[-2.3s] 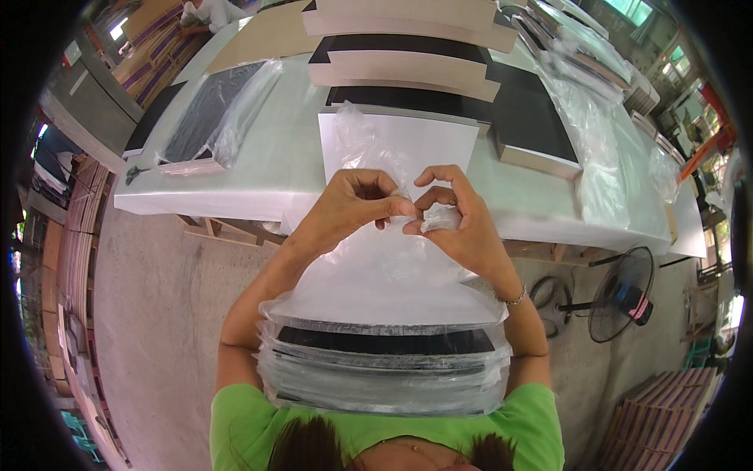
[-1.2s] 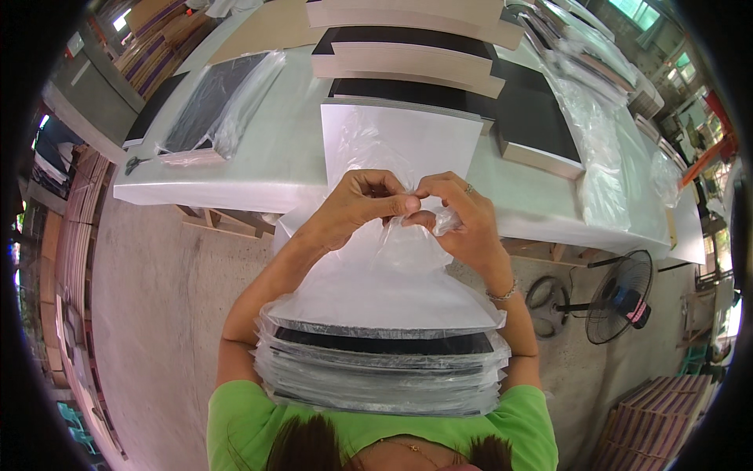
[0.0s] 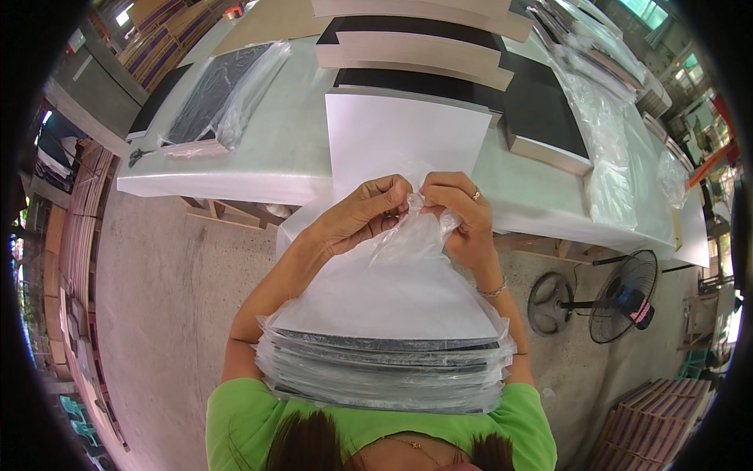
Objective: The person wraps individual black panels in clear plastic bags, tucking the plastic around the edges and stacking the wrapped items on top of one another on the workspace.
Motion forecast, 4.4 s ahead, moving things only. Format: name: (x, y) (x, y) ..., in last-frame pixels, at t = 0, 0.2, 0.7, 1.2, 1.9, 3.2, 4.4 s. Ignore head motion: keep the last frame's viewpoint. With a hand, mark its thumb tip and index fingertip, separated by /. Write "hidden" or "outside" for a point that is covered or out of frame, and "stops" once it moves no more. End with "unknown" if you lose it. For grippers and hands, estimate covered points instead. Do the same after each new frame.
clear plastic bag: (400, 230) (403, 229) (391, 228) (376, 219) (366, 199) (328, 197) (323, 200)
bunch of clear plastic bags: (448, 220) (453, 217) (447, 220) (439, 222) (447, 217) (419, 195) (436, 218)
left hand: (400, 180)/(403, 199) (396, 172)/(406, 197) (408, 201)/(404, 203) (409, 202)/(404, 205) (384, 171)/(407, 191) (364, 185)/(365, 173) (390, 212)/(384, 206)
right hand: (431, 212)/(423, 196) (435, 208)/(428, 193) (411, 214)/(424, 193) (413, 212)/(415, 195) (415, 203)/(421, 186) (393, 187)/(407, 145) (417, 209)/(399, 191)

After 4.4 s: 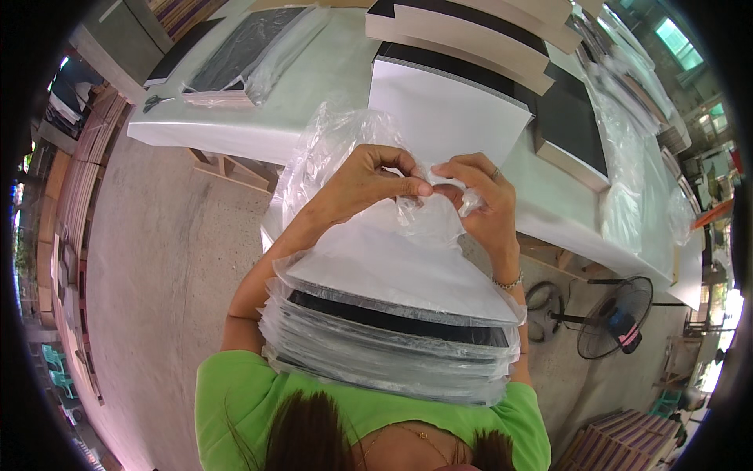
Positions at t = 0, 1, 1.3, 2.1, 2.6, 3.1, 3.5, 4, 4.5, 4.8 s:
clear plastic bag: (359, 165) (382, 160) (396, 183) (399, 187) (401, 192) (417, 195) (461, 173) (451, 150) (410, 216) (390, 271)
black and white panel: (438, 139) (438, 139) (438, 139) (438, 139) (438, 139) (438, 139) (438, 139) (436, 161) (417, 199) (392, 273)
bunch of clear plastic bags: (471, 203) (495, 203) (500, 182) (500, 251) (515, 245) (526, 231) (568, 171) (563, 163) (511, 253) (485, 263)
left hand: (426, 188)/(420, 182) (397, 156)/(402, 171) (409, 138)/(403, 129) (331, 73)/(363, 84) (336, 139)/(365, 137) (293, 153)/(323, 145) (357, 102)/(369, 78) (335, 119)/(362, 76) (330, 178)/(346, 175) (346, 224)/(352, 219)
right hand: (451, 190)/(440, 169) (457, 186)/(460, 183) (470, 164)/(469, 162) (492, 229)/(480, 210) (542, 225)/(514, 209) (534, 237)/(495, 205) (537, 171)/(541, 156) (542, 158)/(543, 125) (502, 229)/(496, 237) (478, 255)/(467, 265)

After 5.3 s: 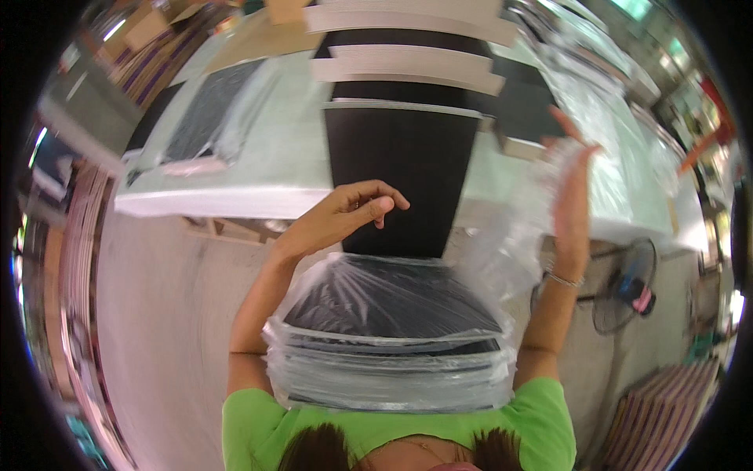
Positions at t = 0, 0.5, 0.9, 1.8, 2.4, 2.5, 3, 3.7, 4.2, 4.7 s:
clear plastic bag: (512, 235) (455, 217) (439, 227) (428, 230) (411, 239) (406, 239) (399, 238) (400, 219) (371, 225) (384, 236)
bunch of clear plastic bags: (547, 188) (479, 191) (471, 200) (469, 215) (461, 266) (458, 270) (456, 274) (554, 295) (485, 234) (467, 247)
left hand: (393, 206)/(401, 205) (441, 200)/(419, 147) (419, 213)/(416, 209) (415, 213)/(416, 210) (419, 219)/(414, 216) (418, 220)/(412, 215) (411, 220)/(409, 215) (330, 191)/(339, 195) (412, 233)/(409, 232) (382, 218)/(382, 215)
right hand: (597, 149)/(557, 119) (557, 173)/(469, 118) (526, 162)/(470, 132) (467, 178)/(472, 144) (433, 225)/(438, 208) (427, 226)/(431, 211) (435, 225)/(441, 212) (598, 297)/(600, 289) (465, 232)/(466, 208) (436, 240)/(437, 238)

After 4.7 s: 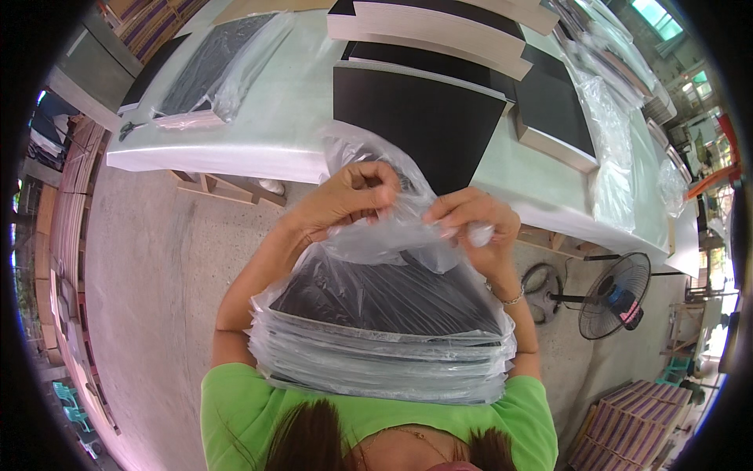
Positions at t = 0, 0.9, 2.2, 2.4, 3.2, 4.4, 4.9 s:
black and white panel: (412, 135) (412, 135) (412, 135) (408, 152) (413, 163) (392, 270) (396, 282)
clear plastic bag: (388, 212) (435, 227) (422, 143) (421, 144) (428, 150) (391, 272) (396, 284)
bunch of clear plastic bags: (479, 235) (541, 235) (522, 140) (521, 144) (530, 167) (491, 266) (492, 203)
left hand: (388, 191)/(388, 188) (321, 175)/(365, 176) (316, 110)/(346, 59) (309, 125)/(343, 73) (305, 129)/(335, 73) (328, 212)/(330, 207) (478, 150)/(473, 153)
right hand: (446, 223)/(447, 221) (556, 198)/(523, 185) (517, 143)/(522, 109) (518, 148)/(516, 105) (530, 162)/(525, 122) (522, 222)/(508, 219) (582, 167)/(510, 88)

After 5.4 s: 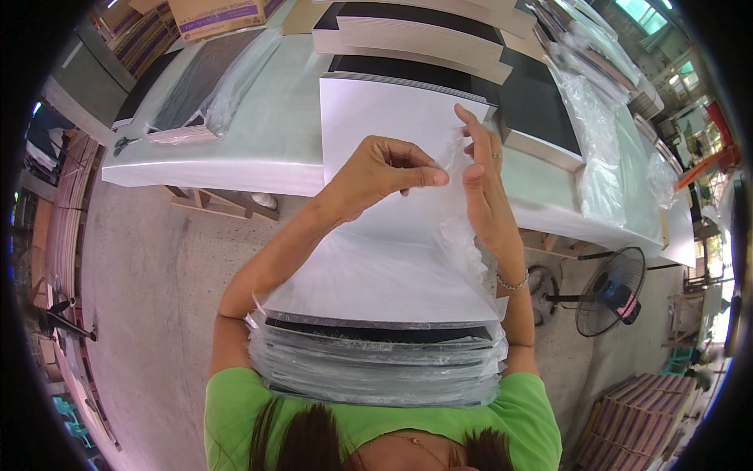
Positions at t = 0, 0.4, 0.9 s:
bunch of clear plastic bags: (456, 212) (435, 229) (420, 228)
left hand: (437, 173)/(437, 178) (440, 189)/(432, 187) (427, 189)/(415, 181)
right hand: (478, 166)/(463, 114) (454, 185)/(448, 153) (443, 194)/(454, 183)

